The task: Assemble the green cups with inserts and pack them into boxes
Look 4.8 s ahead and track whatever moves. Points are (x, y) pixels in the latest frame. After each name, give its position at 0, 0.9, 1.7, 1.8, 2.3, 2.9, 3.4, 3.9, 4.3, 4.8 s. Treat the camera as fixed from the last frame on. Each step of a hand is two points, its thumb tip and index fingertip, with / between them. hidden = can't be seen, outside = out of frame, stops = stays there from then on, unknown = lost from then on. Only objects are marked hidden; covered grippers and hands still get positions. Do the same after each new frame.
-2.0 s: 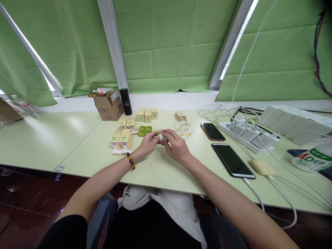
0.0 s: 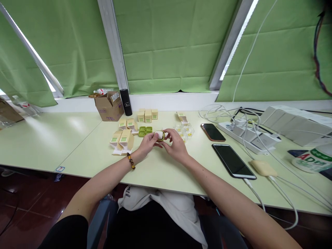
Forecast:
green cup with gold ring: (163, 136) (166, 134) (160, 133) (157, 130) (154, 128) (149, 126) (149, 125) (154, 128) (159, 132) (160, 133)
white insert: (159, 135) hidden (165, 135) (161, 132) (158, 130) (153, 127) (154, 127) (158, 130) (163, 134) (164, 137)
clear plastic cover: hidden (180, 141) (180, 141) (180, 141) (180, 141) (166, 138) stops
left hand: (159, 133)/(164, 137) (164, 141)/(162, 133) (162, 139)/(160, 130) (159, 136)/(159, 130) (156, 133)/(157, 129) (152, 129)/(153, 128) (153, 130)/(152, 128) (157, 133)/(156, 128) (160, 137)/(159, 129) (160, 140)/(158, 131)
right hand: (162, 141)/(162, 132) (165, 136)/(165, 130) (178, 125)/(175, 125) (184, 126)/(180, 126) (182, 142)/(180, 143) (169, 136)/(167, 131) (161, 142)/(164, 130) (166, 133)/(167, 130) stops

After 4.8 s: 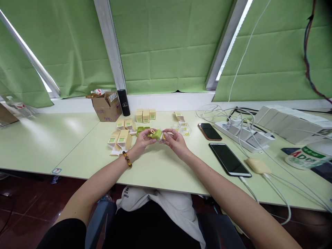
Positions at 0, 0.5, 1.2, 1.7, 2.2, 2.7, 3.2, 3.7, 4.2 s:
green cup with gold ring: (158, 133) (159, 133) (161, 131) (160, 133) (159, 133) (162, 131) (162, 131) (154, 135) (159, 144)
clear plastic cover: (162, 138) (161, 137) (161, 136) (160, 136) (161, 136) (164, 135) (165, 136) (158, 139) (159, 149)
left hand: (158, 140)/(156, 131) (158, 139)/(155, 128) (161, 137)/(157, 129) (160, 137)/(157, 131) (159, 137)/(155, 132) (156, 134)/(157, 130) (155, 133)/(154, 132) (159, 139)/(154, 130) (161, 149)/(162, 139)
right hand: (164, 133)/(164, 132) (165, 133)/(164, 131) (163, 134)/(163, 128) (163, 135)/(163, 131) (158, 143)/(160, 129) (167, 132)/(166, 127) (169, 131)/(167, 129) (164, 137)/(166, 129) (184, 121)/(182, 119)

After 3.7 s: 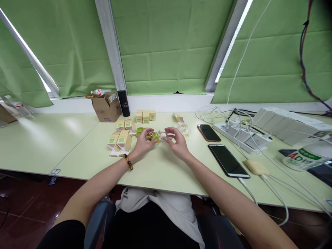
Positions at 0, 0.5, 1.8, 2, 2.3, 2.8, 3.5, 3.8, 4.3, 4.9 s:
green cup with gold ring: (155, 136) (158, 145) (158, 148) stops
clear plastic cover: (158, 140) (159, 150) (160, 152) stops
small yellow carton: (178, 118) (178, 117) (151, 127) (152, 128) (154, 126) (159, 127) (160, 143) (161, 128) (158, 131) (158, 132)
left hand: (159, 140)/(154, 131) (161, 150)/(162, 140) (152, 130)/(153, 124) (153, 132)/(151, 126) (157, 137)/(151, 127) (160, 142)/(155, 128) (157, 143)/(154, 137) (160, 143)/(152, 126) (156, 136)/(155, 130) (158, 137)/(157, 127)
right hand: (164, 138)/(166, 130) (183, 122)/(182, 120) (163, 141)/(157, 132) (164, 142)/(160, 139) (164, 137)/(167, 128) (165, 138)/(167, 124) (168, 144)/(165, 139) (166, 141)/(170, 127) (165, 138)/(161, 133) (164, 138)/(162, 129)

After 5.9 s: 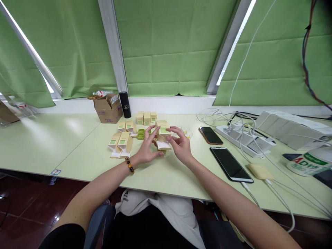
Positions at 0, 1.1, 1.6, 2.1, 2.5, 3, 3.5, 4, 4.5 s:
green cup with gold ring: (160, 151) (160, 151) (160, 151) (160, 151) (160, 151) (160, 151) (160, 151) (161, 149) (169, 143)
clear plastic cover: (161, 154) (161, 154) (161, 154) (161, 154) (161, 154) (161, 154) (161, 154) (161, 154) (168, 147)
small yellow carton: (163, 133) (159, 132) (159, 131) (160, 131) (160, 130) (162, 122) (148, 127) (150, 131) (159, 144)
left hand: (166, 154)/(161, 127) (157, 139)/(155, 130) (160, 143)/(156, 131) (160, 142)/(156, 132) (160, 142)/(156, 134) (159, 141)/(156, 128) (152, 133)/(146, 126) (151, 136)/(147, 129) (156, 148)/(155, 135)
right hand: (167, 136)/(166, 130) (162, 145)/(161, 135) (163, 143)/(162, 134) (164, 142)/(162, 135) (164, 141)/(162, 136) (164, 144)/(161, 133) (161, 151)/(156, 151) (163, 154)/(160, 143) (170, 147)/(169, 140)

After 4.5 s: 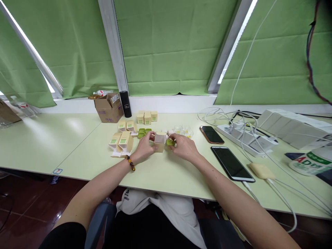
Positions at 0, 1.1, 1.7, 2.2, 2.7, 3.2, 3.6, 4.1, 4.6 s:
green cup with gold ring: (170, 142) (165, 135) (163, 140) (161, 144) (160, 145) (161, 146) (161, 146) (161, 146) hidden
clear plastic cover: (169, 146) (162, 139) (161, 144) hidden hidden hidden hidden hidden hidden
left hand: (157, 147)/(156, 135) (157, 140)/(160, 132) (154, 142)/(159, 132) (152, 143)/(159, 131) (152, 143)/(159, 131) (152, 144)/(158, 131) (154, 141)/(158, 132) (158, 141)/(154, 135) (158, 143)/(156, 136)
right hand: (171, 146)/(170, 139) (165, 140)/(168, 132) (165, 146)/(164, 140) (164, 142)/(161, 142) (164, 141)/(162, 142) (162, 142)/(161, 143) (170, 137)/(169, 134) (164, 141)/(167, 135) (163, 142)/(166, 136)

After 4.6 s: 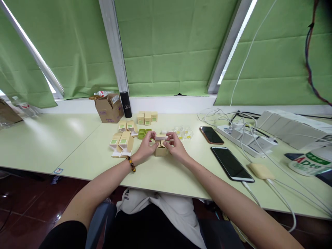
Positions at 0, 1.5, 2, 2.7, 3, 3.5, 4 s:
left hand: (158, 143)/(156, 137) (157, 146)/(159, 145) (156, 147)/(157, 147) (155, 141)/(157, 141) (154, 139)/(151, 146) (154, 139)/(152, 145) (154, 138)/(154, 137)
right hand: (163, 142)/(166, 136) (164, 145)/(164, 145) (165, 147)/(165, 148) (167, 150)/(164, 144) (170, 143)/(168, 138) (171, 142)/(170, 138) (170, 148)/(169, 147)

